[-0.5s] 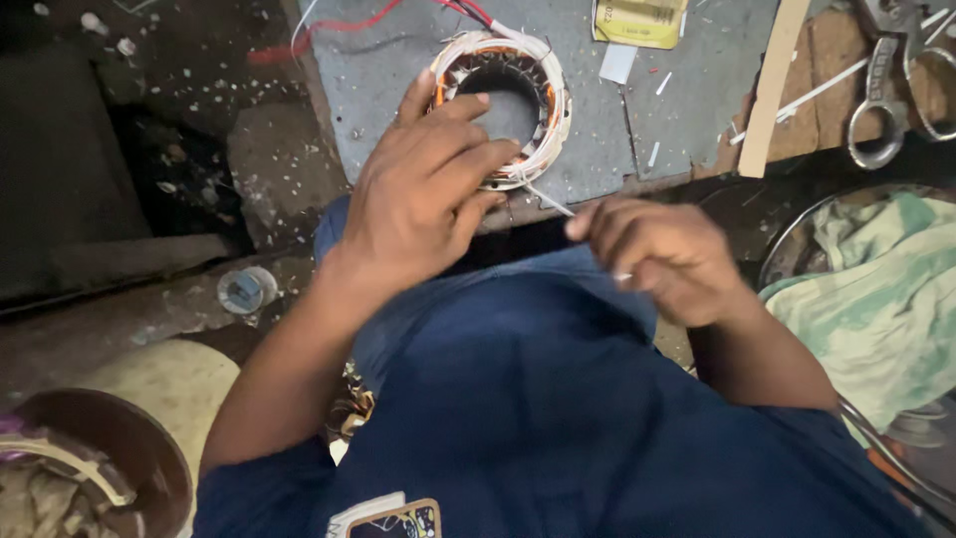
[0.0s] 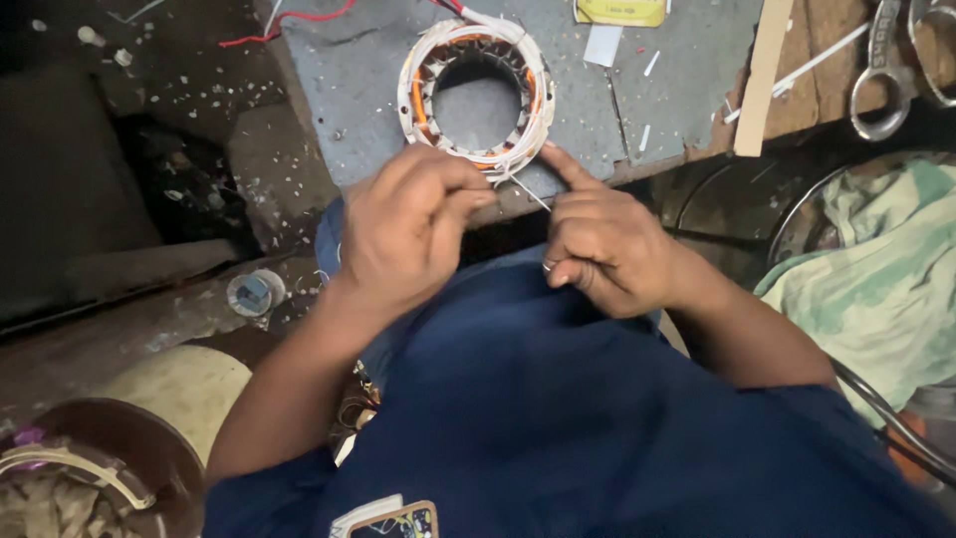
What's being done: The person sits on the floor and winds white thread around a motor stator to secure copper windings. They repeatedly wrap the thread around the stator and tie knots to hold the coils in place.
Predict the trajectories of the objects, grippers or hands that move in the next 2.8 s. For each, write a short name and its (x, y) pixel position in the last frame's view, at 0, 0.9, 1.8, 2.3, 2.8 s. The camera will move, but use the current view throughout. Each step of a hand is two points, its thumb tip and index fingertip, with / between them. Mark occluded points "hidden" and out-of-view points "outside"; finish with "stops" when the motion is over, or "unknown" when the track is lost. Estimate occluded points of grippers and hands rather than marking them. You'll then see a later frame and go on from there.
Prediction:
white thread: (527, 191) (529, 192) (551, 190) (547, 179) (546, 174)
thin metal lacing needle: hidden hidden (575, 131) (553, 136) (549, 128)
left hand: (485, 182)/(475, 177) (507, 203)/(501, 200) (489, 211)/(478, 210) stops
right hand: (541, 277)/(566, 269) (548, 265)/(571, 260) (597, 119)/(594, 116) (597, 123)/(562, 115) (589, 115)/(557, 108)

